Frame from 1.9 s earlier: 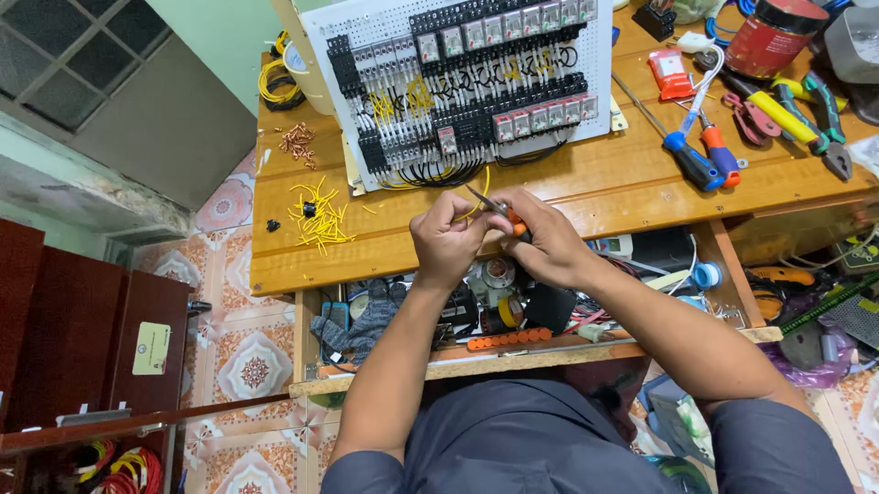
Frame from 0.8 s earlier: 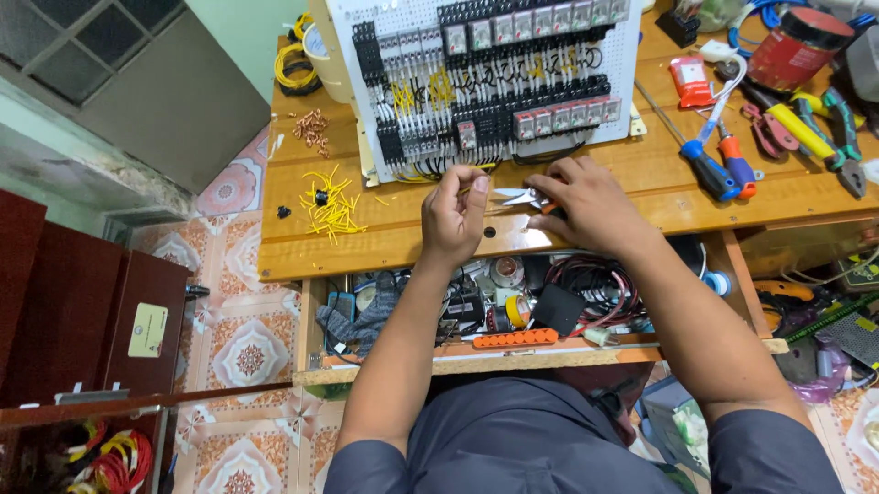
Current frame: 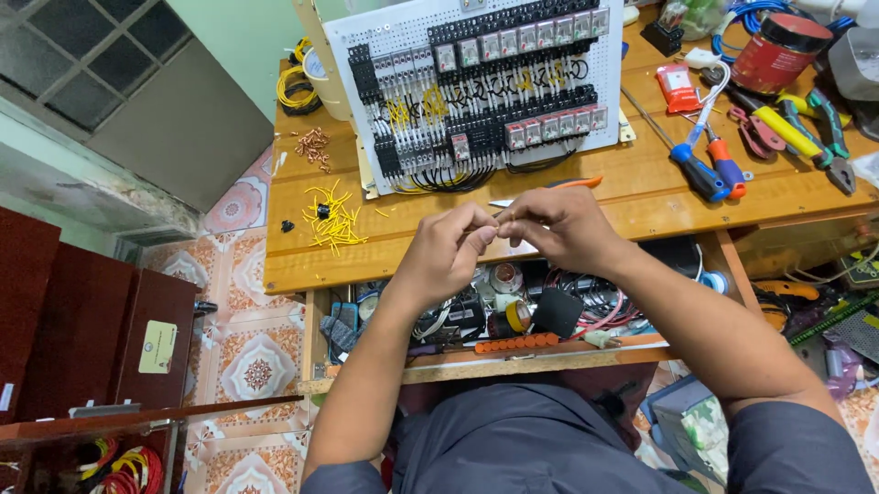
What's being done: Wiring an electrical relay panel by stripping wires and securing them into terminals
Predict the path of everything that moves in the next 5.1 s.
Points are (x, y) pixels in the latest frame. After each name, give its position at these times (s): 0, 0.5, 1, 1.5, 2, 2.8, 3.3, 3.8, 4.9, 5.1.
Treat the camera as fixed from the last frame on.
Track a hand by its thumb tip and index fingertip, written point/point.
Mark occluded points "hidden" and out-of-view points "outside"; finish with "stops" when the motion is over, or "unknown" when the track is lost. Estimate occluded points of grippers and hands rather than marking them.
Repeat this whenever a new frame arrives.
orange-handled snips: (552, 192) (552, 192) (552, 192) (552, 192) (552, 192) (580, 172) (581, 189) (610, 175) (573, 206) (570, 209)
short yellow wire with bare copper end: (497, 222) (461, 218) (354, 221) (192, 267) (329, 238) (477, 133) (530, 135) (562, 134) (568, 166) (559, 172)
left hand: (494, 229)/(490, 238) (482, 216)/(451, 231) (379, 210)/(353, 228) (192, 272)/(215, 264) (328, 254)/(348, 239) (472, 149)/(489, 150) (516, 151)/(530, 153) (543, 148)/(559, 148) (557, 182)/(558, 179) (554, 184)/(555, 184)
right hand: (498, 227)/(504, 229) (466, 195)/(468, 208) (395, 146)/(395, 154) (345, 190)/(350, 194) (481, 221)/(481, 206) (599, 175)/(563, 169) (559, 217)/(558, 189) (587, 193)/(579, 172) (551, 228)/(548, 190) (553, 233)/(554, 210)

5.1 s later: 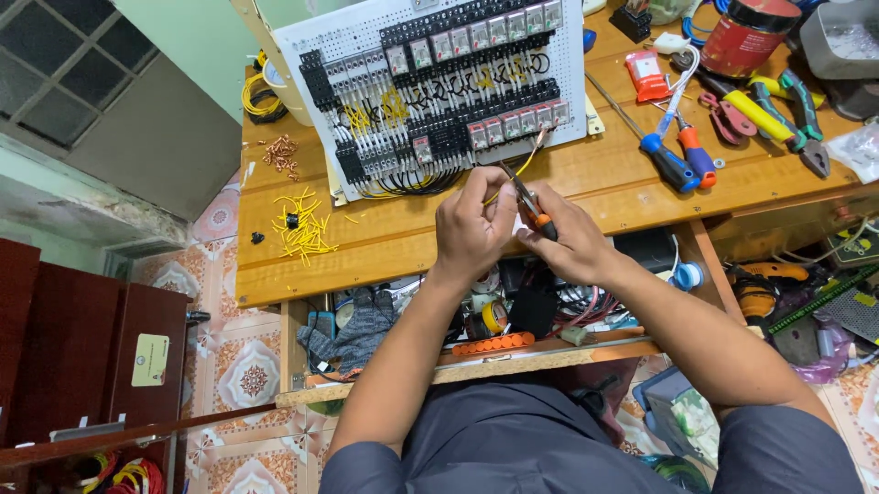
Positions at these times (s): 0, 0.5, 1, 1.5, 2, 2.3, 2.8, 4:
orange-handled snips: (532, 210) (530, 214) (525, 209) (542, 193) (524, 203) (529, 198) stops
short yellow wire with bare copper end: (515, 174) (511, 185) (502, 190) (474, 157) (474, 205) (495, 212) (502, 231) (408, 239)
left hand: (506, 188)/(508, 188) (524, 212)/(503, 200) (519, 199)/(479, 213) (466, 184)/(470, 187) (467, 209)/(474, 206) (487, 221)/(496, 221) (521, 272)/(496, 238) (408, 219)/(377, 250)
right hand: (515, 235)/(516, 211) (518, 238)/(507, 190) (514, 236)/(505, 193) (539, 213)/(534, 171) (517, 219)/(514, 182) (509, 228)/(502, 194) (507, 239)/(512, 242) (510, 216)/(519, 221)

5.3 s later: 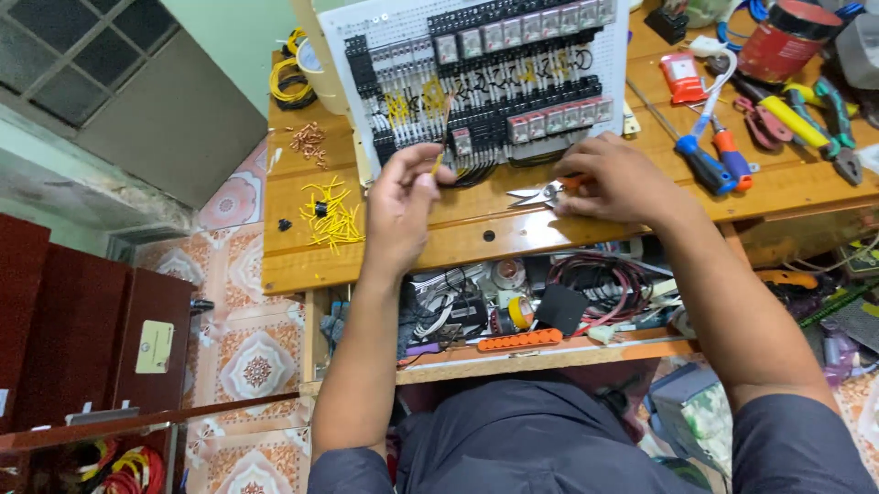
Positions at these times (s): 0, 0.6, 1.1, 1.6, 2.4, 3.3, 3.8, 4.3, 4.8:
orange-handled snips: (560, 192) (567, 182) (554, 185) (558, 190) (535, 200) (534, 202) (532, 210) (547, 196) (542, 200)
short yellow wire with bare copper end: (438, 161) (471, 153) (468, 156) (476, 157) (513, 177) (517, 177) (512, 182) (486, 162) (501, 168)
left hand: (429, 174)/(439, 148) (466, 167)/(467, 165) (465, 169)/(467, 164) (473, 171)/(481, 172) (506, 190)/(506, 196) (501, 193)/(509, 199) (533, 207)/(502, 219) (516, 192)/(498, 196) (493, 185)/(511, 190)
right hand: (560, 209)/(557, 175) (578, 192)/(556, 176) (537, 205)/(519, 190) (538, 214)/(530, 162) (527, 225)/(518, 179) (531, 221)/(521, 182) (529, 235)/(514, 194) (538, 223)/(523, 175) (539, 223)/(524, 177)

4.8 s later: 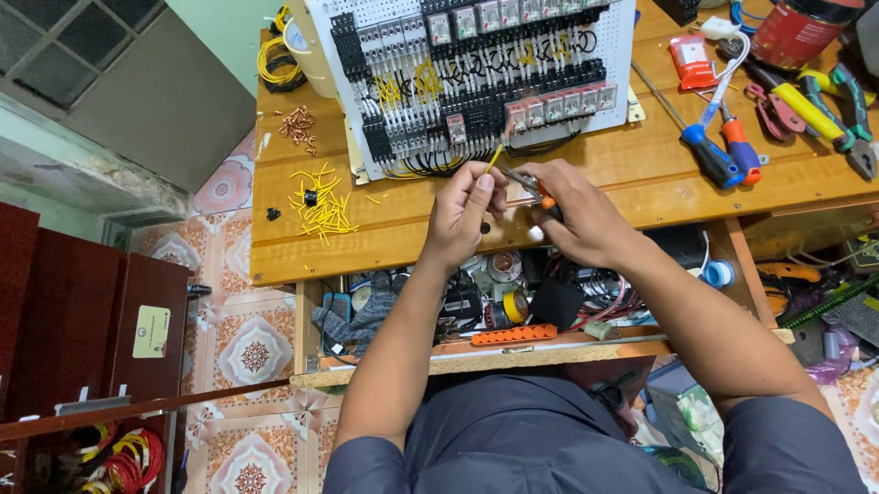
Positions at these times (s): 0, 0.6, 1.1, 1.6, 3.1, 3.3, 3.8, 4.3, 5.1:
short yellow wire with bare copper end: (494, 158) (513, 163) (503, 168) (497, 169) (453, 263) (430, 262) (391, 272) (355, 261) (362, 258)
left hand: (486, 176)/(505, 181) (497, 185)/(503, 189) (527, 198)/(485, 216) (523, 190)/(464, 218) (483, 284)/(420, 277) (465, 276)/(401, 280) (421, 274)/(359, 286) (379, 253)/(318, 275) (376, 251)/(315, 265)
right hand: (534, 216)/(519, 168) (546, 209)/(530, 174) (525, 230)/(512, 194) (515, 228)/(509, 197) (469, 277)/(489, 274) (459, 273)/(479, 277) (441, 280)/(462, 285) (394, 271)/(411, 268) (406, 282)/(436, 294)

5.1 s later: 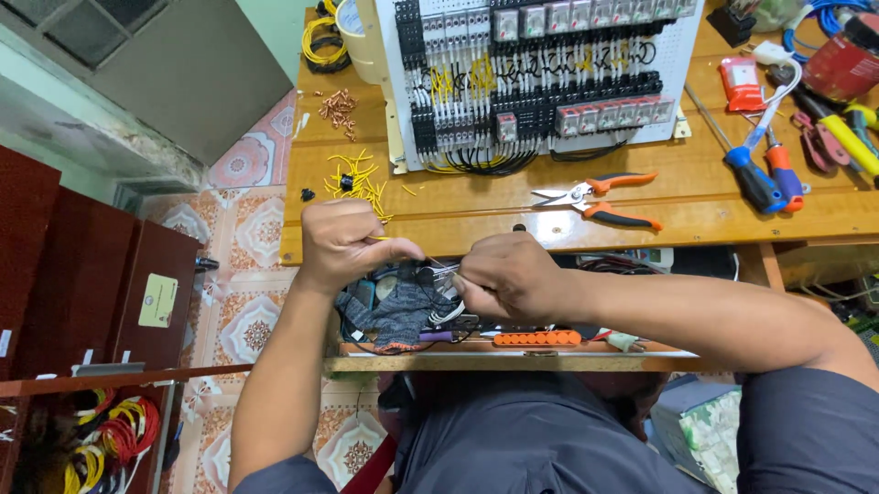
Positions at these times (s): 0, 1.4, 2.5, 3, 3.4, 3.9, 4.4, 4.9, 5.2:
orange-handled snips: (596, 199) (596, 199) (591, 204) (598, 191) (597, 193) (590, 202) (574, 202) stops
short yellow wire with bare copper end: (412, 251) (485, 154) (531, 140) (513, 140) (541, 149) (549, 165) (555, 166) (557, 165) (561, 170)
left hand: (427, 245)/(363, 254) (470, 177)/(474, 179) (528, 159)/(539, 168) (519, 159)/(527, 164) (534, 169)/(541, 172) (540, 181)/(542, 179) (544, 179)/(547, 185) (541, 181)/(548, 193) (542, 180)/(547, 198)
right hand: (454, 279)/(482, 294) (491, 156)/(488, 156) (583, 237)/(592, 178) (580, 220)/(573, 193) (586, 215)/(582, 168) (582, 222)/(579, 175) (568, 222)/(569, 181) stops

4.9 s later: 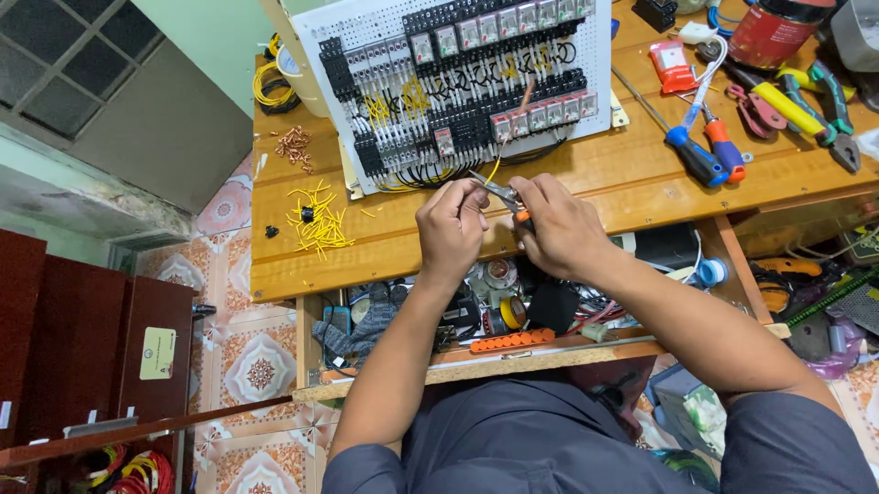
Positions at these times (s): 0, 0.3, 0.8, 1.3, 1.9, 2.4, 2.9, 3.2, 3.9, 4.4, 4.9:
orange-handled snips: (515, 204) (516, 206) (524, 213) (530, 207) (532, 207) (528, 206) (520, 208) (516, 203) (529, 195) (525, 209) (524, 198)
short yellow wire with bare copper end: (494, 169) (498, 173) (504, 176) (508, 176) (519, 179) (514, 182) (499, 175) (503, 166) (502, 167) (498, 176) (509, 165)
left hand: (478, 187)/(487, 197) (479, 186)/(487, 202) (487, 196)/(496, 205) (486, 194)/(501, 198) (493, 198)/(509, 202) (533, 228)/(514, 198) (518, 200)/(473, 227) (515, 201)/(466, 229) (484, 193)/(495, 196) (526, 206)/(481, 226) (522, 199)/(464, 224)
right hand: (519, 229)/(511, 186) (517, 225)/(511, 182) (516, 240)/(495, 200) (527, 233)/(508, 185) (525, 230)/(513, 191) (536, 231)/(523, 196) (513, 236)/(501, 196) (505, 229)/(500, 187) (538, 218)/(525, 170) (515, 230)/(509, 188) (514, 221)/(515, 177)

